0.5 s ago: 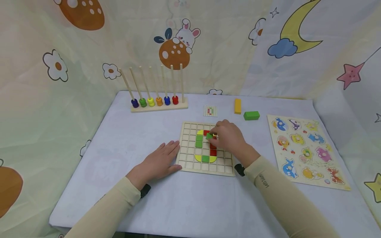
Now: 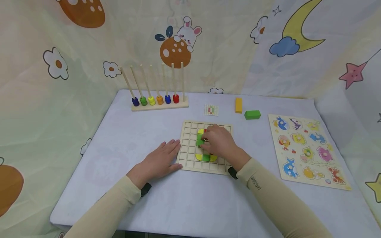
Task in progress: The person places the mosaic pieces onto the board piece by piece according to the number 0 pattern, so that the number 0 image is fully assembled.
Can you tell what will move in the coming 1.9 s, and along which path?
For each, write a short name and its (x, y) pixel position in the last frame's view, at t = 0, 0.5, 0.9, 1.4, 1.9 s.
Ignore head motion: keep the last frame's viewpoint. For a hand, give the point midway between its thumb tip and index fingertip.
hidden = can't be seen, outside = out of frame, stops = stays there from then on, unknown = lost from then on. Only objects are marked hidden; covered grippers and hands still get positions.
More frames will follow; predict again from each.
small green square mosaic tile: (201, 142) (199, 149) stops

